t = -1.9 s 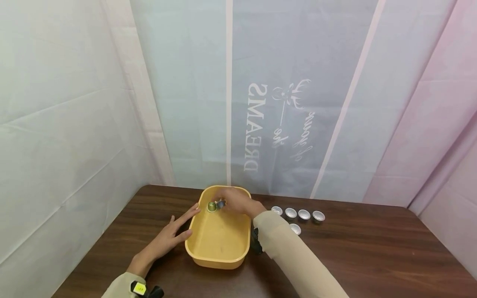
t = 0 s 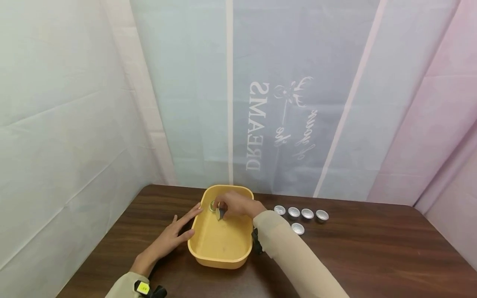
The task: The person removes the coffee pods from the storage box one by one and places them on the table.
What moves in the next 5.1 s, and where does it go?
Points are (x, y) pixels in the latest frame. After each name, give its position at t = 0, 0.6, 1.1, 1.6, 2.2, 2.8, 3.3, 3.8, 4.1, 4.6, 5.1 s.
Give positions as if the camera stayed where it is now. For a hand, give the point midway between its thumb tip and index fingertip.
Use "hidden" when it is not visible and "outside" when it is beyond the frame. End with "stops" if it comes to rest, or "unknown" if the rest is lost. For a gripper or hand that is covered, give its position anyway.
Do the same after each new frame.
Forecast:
dark coffee pod with silver lid: (220, 214) (222, 207) (229, 197) (253, 192) (295, 202) (317, 224) (314, 232) stops
right hand: (221, 216) (224, 209) (231, 201) (256, 196) (299, 207) (322, 227) (318, 236) stops

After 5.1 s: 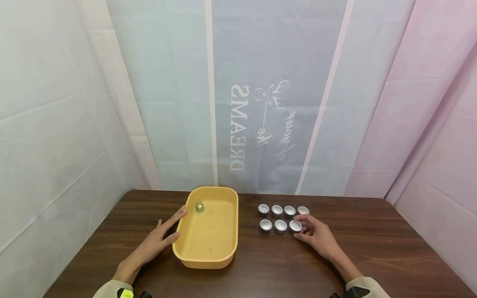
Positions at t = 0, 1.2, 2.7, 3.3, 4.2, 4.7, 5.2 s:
green-gold coffee pod with silver lid: (200, 208) (200, 208) (199, 208) (205, 214) (206, 216) (208, 213) (213, 206)
right hand: (298, 230) (263, 204) (204, 213) (206, 220) (207, 221) (208, 218) (211, 211)

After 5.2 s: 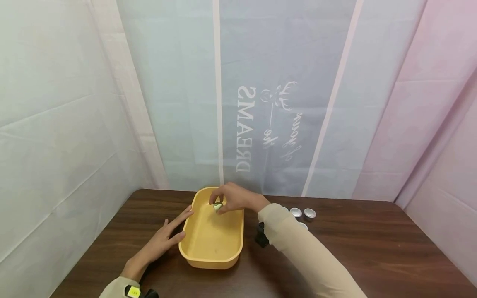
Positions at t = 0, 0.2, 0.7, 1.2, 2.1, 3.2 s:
green-gold coffee pod with silver lid: (218, 206) (220, 206) (219, 206) (228, 200) (274, 195) (321, 222)
right hand: (216, 211) (217, 211) (221, 210) (230, 203) (278, 199) (327, 226)

